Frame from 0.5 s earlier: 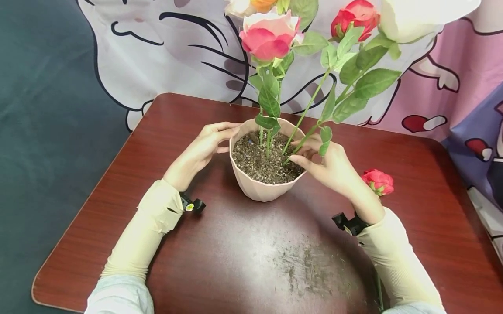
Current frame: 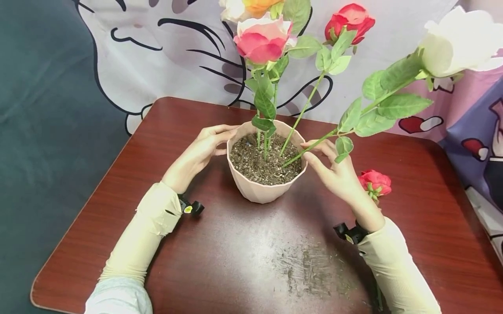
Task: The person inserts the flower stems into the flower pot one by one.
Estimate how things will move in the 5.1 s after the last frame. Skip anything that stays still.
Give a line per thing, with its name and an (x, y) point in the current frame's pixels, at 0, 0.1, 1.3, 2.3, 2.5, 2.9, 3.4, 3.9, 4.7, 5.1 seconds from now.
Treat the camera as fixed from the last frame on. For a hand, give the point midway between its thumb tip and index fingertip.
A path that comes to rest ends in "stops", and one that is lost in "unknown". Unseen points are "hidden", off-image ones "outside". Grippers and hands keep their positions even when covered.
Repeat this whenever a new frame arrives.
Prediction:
white rose with long stem: (384, 98) (383, 96) (376, 99) (388, 111) stops
red rose with short stem: (375, 190) (375, 190) (375, 190) (375, 190) (375, 190) (375, 190) (375, 190) (372, 215) (401, 195) (450, 227)
right hand: (305, 153) (302, 152) (293, 153) (311, 152) (326, 159) (359, 183) (382, 231) (374, 264) (370, 255) (376, 242)

